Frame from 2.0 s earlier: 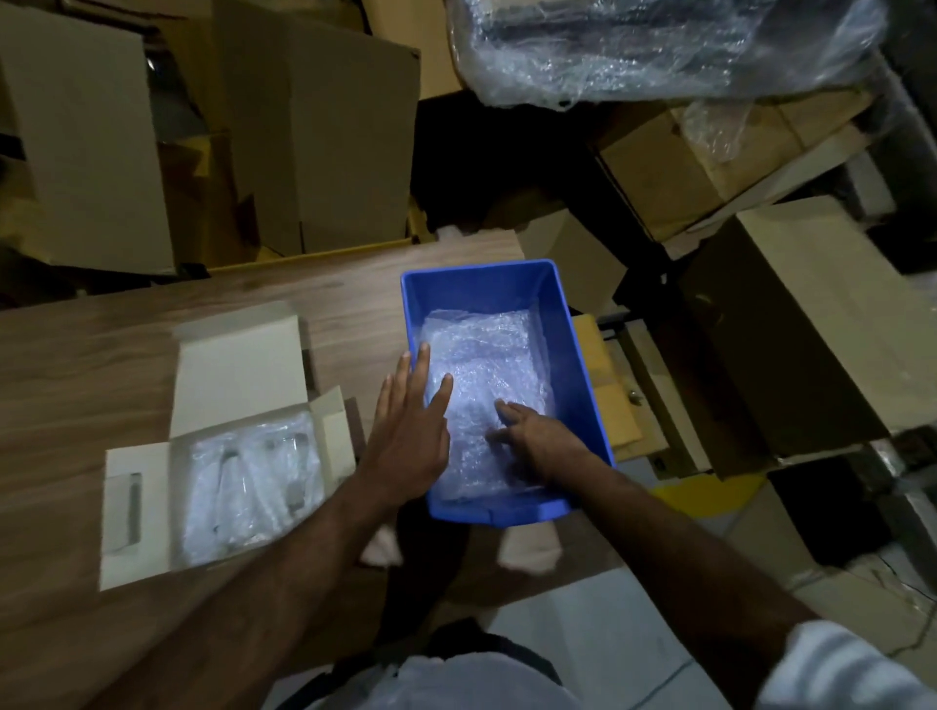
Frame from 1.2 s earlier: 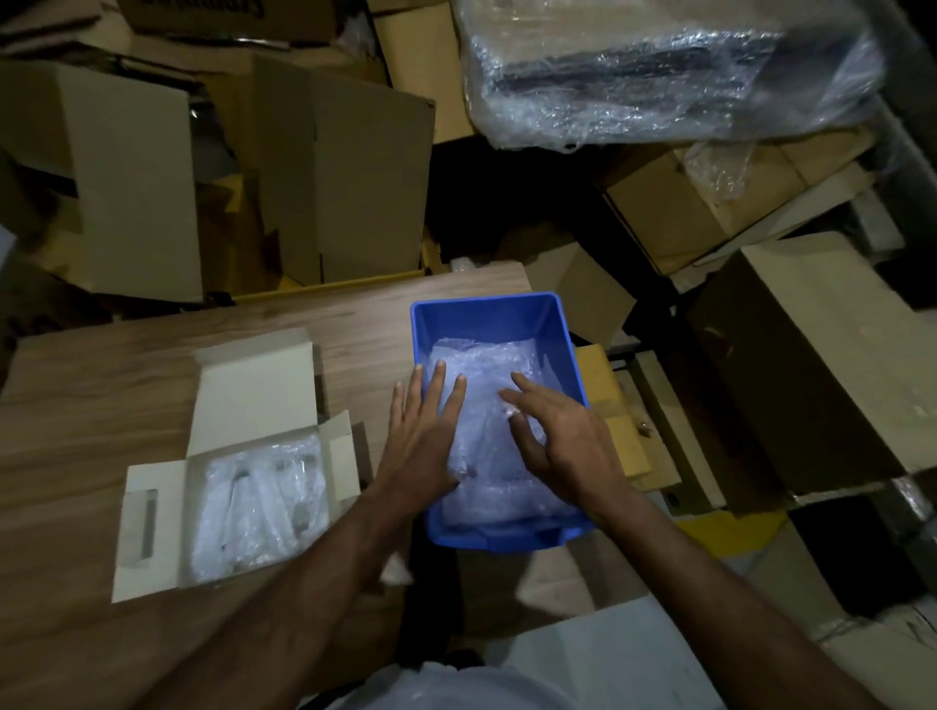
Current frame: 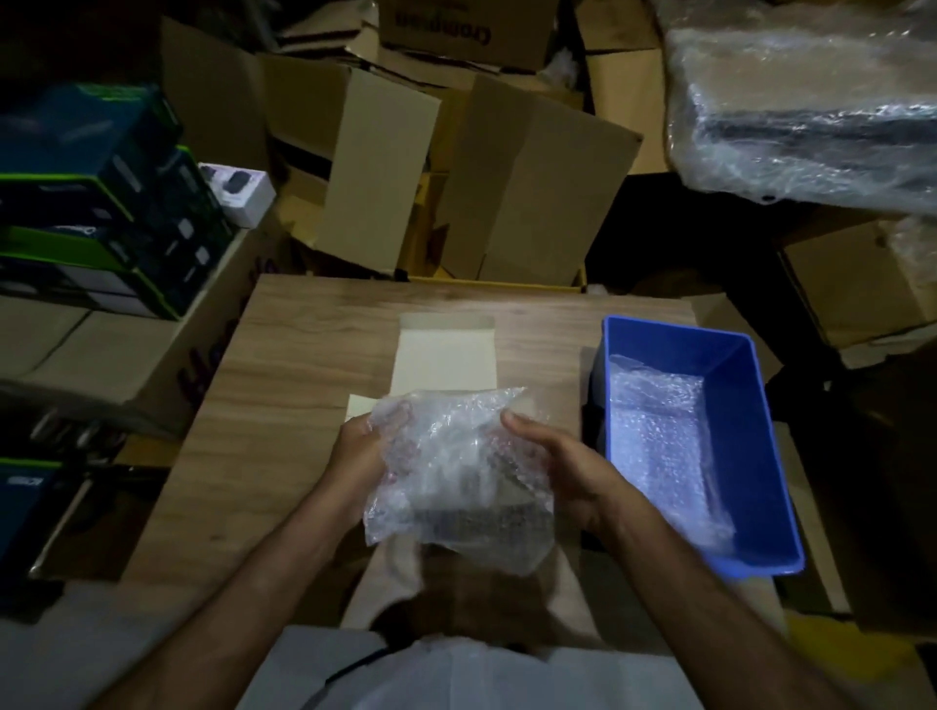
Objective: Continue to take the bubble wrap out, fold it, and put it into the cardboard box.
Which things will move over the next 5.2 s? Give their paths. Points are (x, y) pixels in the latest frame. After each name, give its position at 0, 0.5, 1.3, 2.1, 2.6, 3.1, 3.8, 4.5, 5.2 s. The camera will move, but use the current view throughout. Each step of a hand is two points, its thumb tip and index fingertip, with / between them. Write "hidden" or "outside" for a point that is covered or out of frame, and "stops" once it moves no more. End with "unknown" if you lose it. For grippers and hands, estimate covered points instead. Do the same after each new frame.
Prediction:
clear bubble wrap sheet: (461, 476) (446, 515) (429, 472) (422, 472) (416, 498) (423, 487) (431, 492) stops
left hand: (413, 414)/(418, 417) (376, 457)/(392, 471) (371, 464)/(369, 460) (356, 470)/(361, 457) (345, 489)/(358, 494) (370, 487)/(378, 469) (387, 481)/(401, 465) (382, 499)/(385, 504) (398, 487)/(424, 424)
right hand: (498, 422)/(483, 428) (493, 459)/(510, 407) (501, 456)/(509, 466) (500, 453)/(495, 441) (513, 469)/(495, 467) (491, 465)/(486, 457) (485, 490)/(473, 485) (481, 489)/(480, 493) (479, 479)/(469, 430)

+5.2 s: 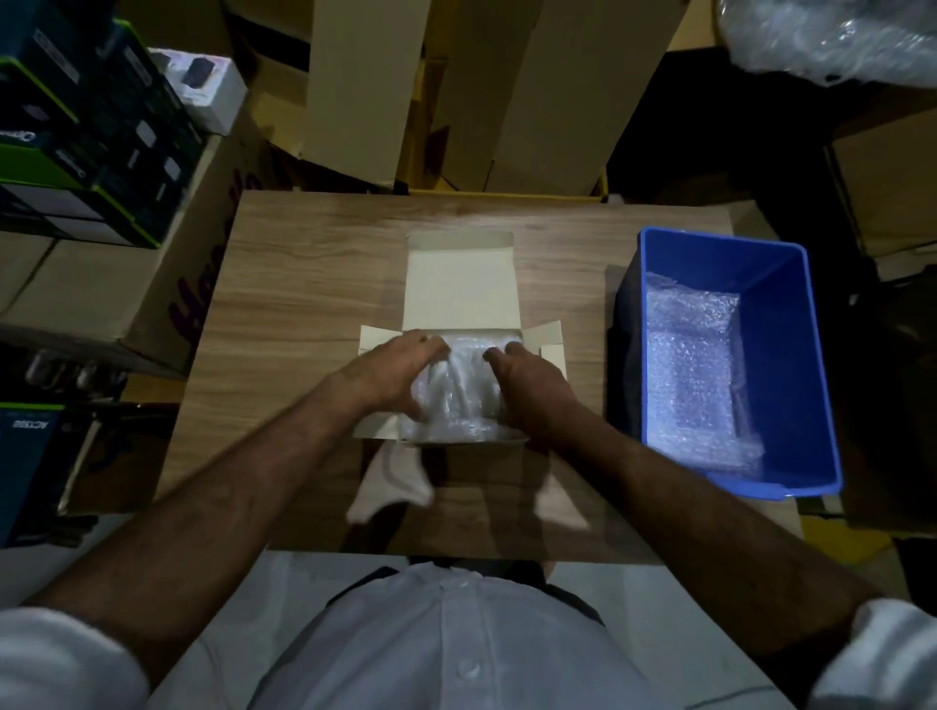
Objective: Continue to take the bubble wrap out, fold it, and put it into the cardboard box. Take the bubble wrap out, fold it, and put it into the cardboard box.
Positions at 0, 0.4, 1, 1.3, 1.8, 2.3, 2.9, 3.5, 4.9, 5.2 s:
clear bubble wrap sheet: (461, 429) (455, 428) (484, 433) (484, 433) (484, 433) (484, 433) (484, 433) (484, 433) hidden hidden
clear bubble wrap sheet: (697, 376) (697, 376) (697, 376) (697, 376) (681, 377) (719, 377) (688, 375) (703, 371) (489, 387) (478, 439)
left hand: (422, 421)/(444, 355) (420, 432)/(459, 345) (493, 400)/(489, 337) (609, 375)/(606, 321) (658, 385)/(661, 336) (661, 376)/(674, 328) (653, 374)/(679, 326) (664, 388)/(676, 326) (432, 264)/(439, 274) (438, 357)/(394, 272)
right hand: (506, 411)/(493, 360) (483, 426)/(485, 343) (533, 398)/(545, 327) (662, 384)/(686, 327) (698, 453)/(684, 403) (738, 431)/(745, 421) (684, 449)/(671, 421) (732, 419)/(710, 386) (528, 344)/(533, 336) (520, 345)/(593, 255)

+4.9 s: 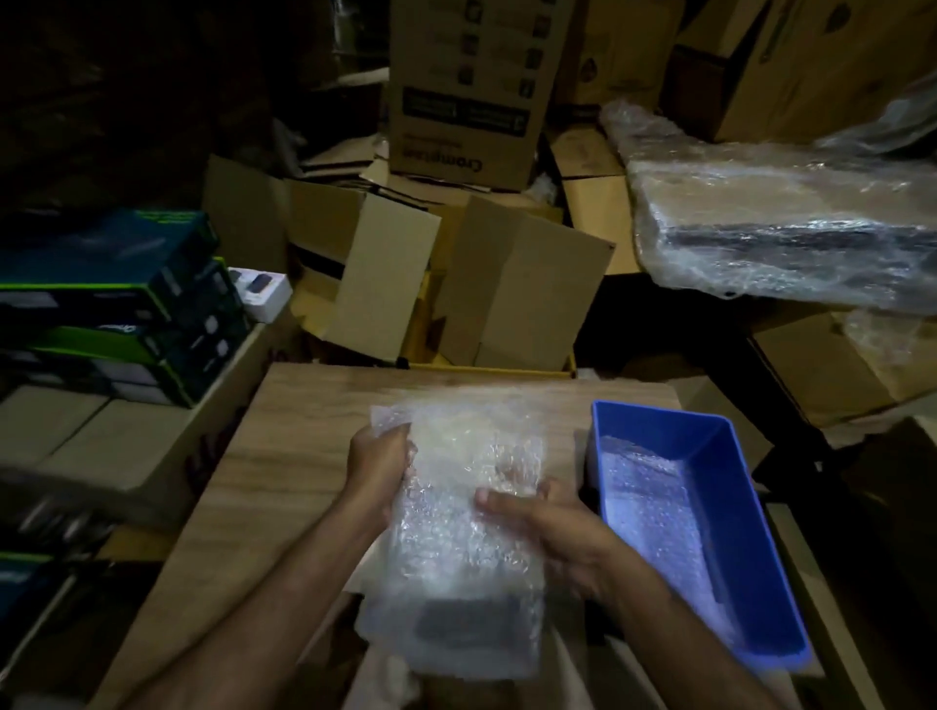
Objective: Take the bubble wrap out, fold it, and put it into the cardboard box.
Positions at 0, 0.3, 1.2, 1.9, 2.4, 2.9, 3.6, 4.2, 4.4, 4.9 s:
clear bubble wrap sheet: (457, 534) (443, 585) (433, 542) (430, 545) (430, 561) (428, 569) (434, 583) stops
left hand: (414, 427)/(421, 435) (413, 504)/(384, 433) (387, 479)/(362, 452) (394, 515)/(391, 525) (390, 559)/(401, 531) (380, 558)/(395, 557) (394, 580)/(406, 574) (390, 578)/(403, 555) (384, 576)/(412, 518) (414, 589)/(425, 491)
right hand: (482, 492)/(489, 486) (480, 494)/(537, 423) (470, 510)/(511, 454) (471, 528)/(472, 513) (474, 549)/(469, 535) (473, 555)/(463, 550) (472, 590)/(467, 586) (478, 573)/(466, 565) (474, 572)/(468, 568) (459, 589)/(467, 495)

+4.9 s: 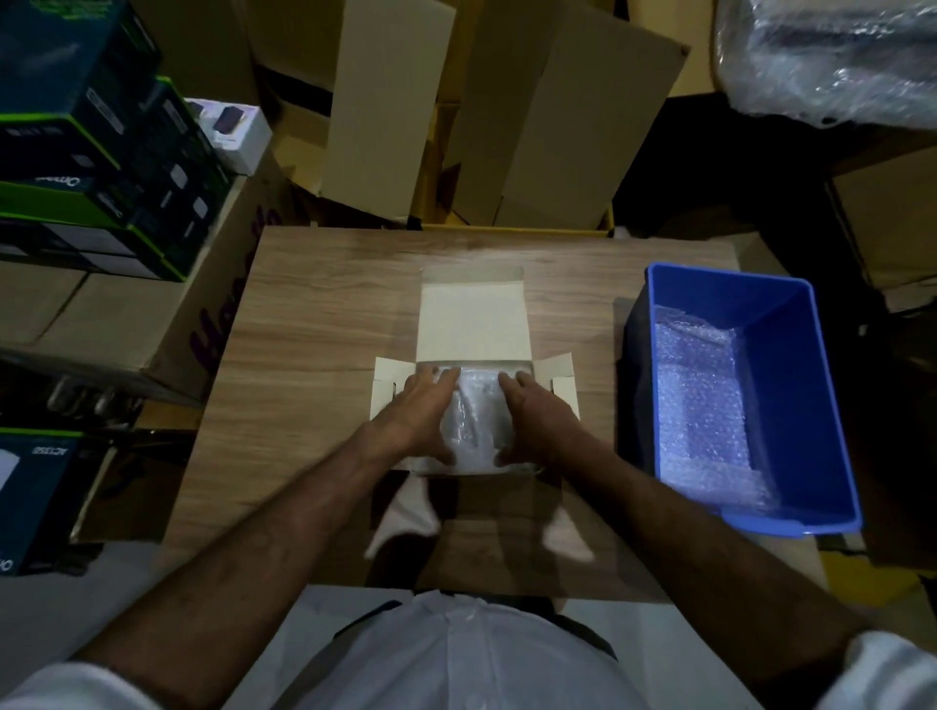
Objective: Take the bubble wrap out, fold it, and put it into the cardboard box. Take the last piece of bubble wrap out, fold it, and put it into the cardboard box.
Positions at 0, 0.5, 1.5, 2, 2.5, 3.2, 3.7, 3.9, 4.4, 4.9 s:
clear bubble wrap sheet: (706, 410) (706, 410) (706, 410) (684, 407) (702, 410) (761, 405) (588, 330) (521, 382) (488, 390) (475, 373)
left hand: (452, 464)/(456, 369) (444, 435)/(458, 367) (617, 417)/(604, 355) (677, 400)/(670, 348) (666, 397)/(676, 344) (737, 364)/(770, 341) (538, 287)/(550, 315) (469, 306)/(463, 322) (472, 405)/(465, 364) (450, 358)/(397, 283)
right hand: (497, 464)/(502, 372) (493, 465)/(497, 373) (665, 420)/(693, 363) (711, 494)/(696, 442) (740, 469)/(735, 457) (797, 424)/(851, 334) (637, 291)/(660, 282) (551, 352)/(580, 318) (516, 405)/(520, 344) (504, 377)/(550, 301)

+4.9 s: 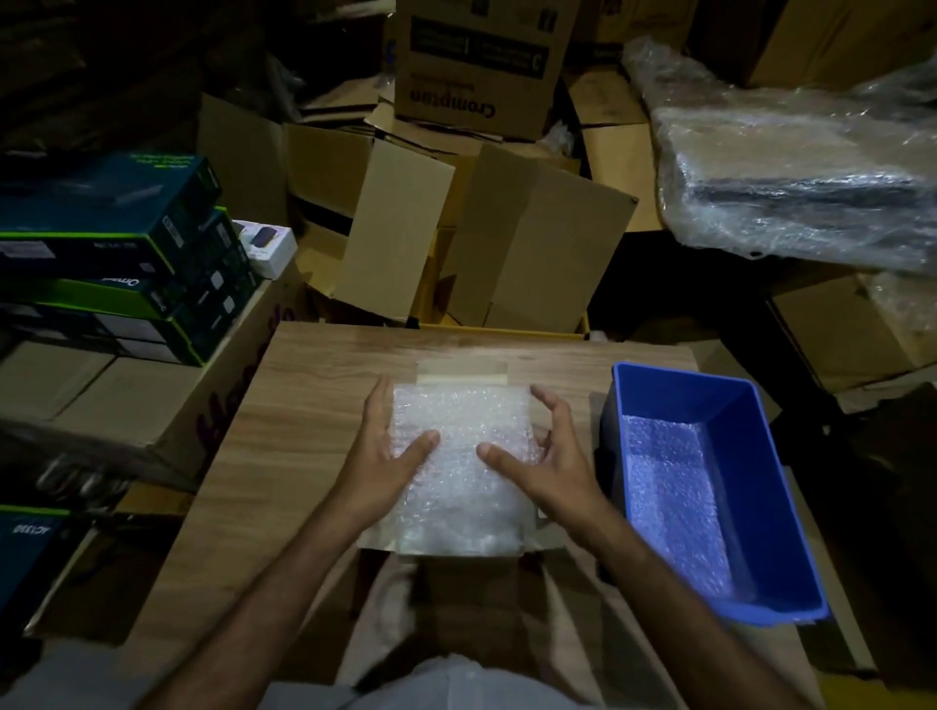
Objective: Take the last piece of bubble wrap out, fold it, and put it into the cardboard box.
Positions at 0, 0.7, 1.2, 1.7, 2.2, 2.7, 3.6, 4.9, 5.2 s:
clear bubble wrap sheet: (460, 451) (472, 477) (464, 485) (463, 447) (459, 456) (457, 460) (477, 463) (454, 445) (454, 435)
left hand: (438, 435)/(396, 371) (439, 466)/(439, 462) (431, 495)/(438, 473) (420, 459)/(429, 453) (440, 539)/(439, 467) (419, 547)/(430, 473) (454, 485)/(446, 456) (429, 453)/(417, 430) (437, 439)/(434, 440)
right hand: (483, 451)/(523, 389) (496, 461)/(504, 455) (488, 493)/(487, 467) (490, 467)/(481, 452) (488, 521)/(482, 445) (490, 542)/(481, 460) (503, 529)/(505, 463) (491, 456)/(507, 458) (486, 446)/(501, 451)

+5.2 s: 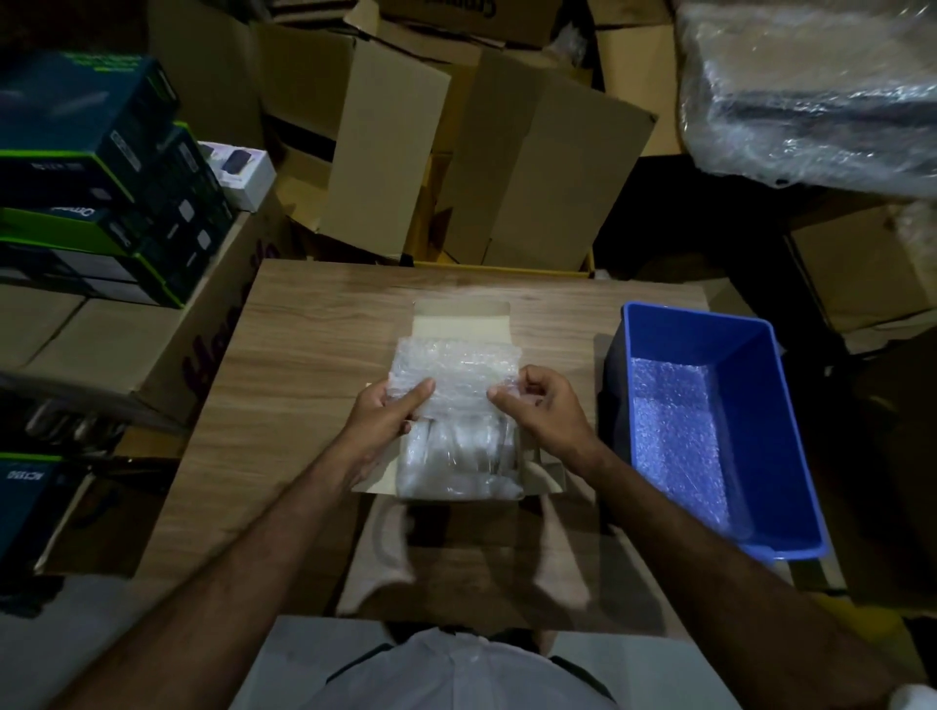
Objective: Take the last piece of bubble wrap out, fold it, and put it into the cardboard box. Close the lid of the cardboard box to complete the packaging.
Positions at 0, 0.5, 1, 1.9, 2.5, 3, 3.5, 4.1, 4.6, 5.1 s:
clear bubble wrap sheet: (455, 381) (460, 418) (460, 447) (460, 446) (461, 446) (475, 438) stops
clear bubble wrap sheet: (679, 442) (679, 442) (679, 442) (679, 442) (679, 442) (679, 442) (679, 442) (657, 441) (670, 434) (660, 418)
left hand: (437, 385)/(433, 386) (438, 410)/(437, 397) (435, 439)/(418, 419) (434, 487)/(454, 403) (437, 481)/(455, 398) (472, 465)/(467, 389) (665, 446)/(662, 398) (644, 442)/(661, 393) (653, 446)/(667, 405) (649, 388)/(666, 371)
right hand: (489, 392)/(504, 396) (505, 389)/(517, 386) (488, 418)/(501, 398) (475, 490)/(481, 398) (472, 477)/(480, 400) (493, 452)/(498, 381) (686, 482)/(710, 416) (680, 484)/(656, 447) (697, 448)/(691, 444) (728, 395)/(717, 384)

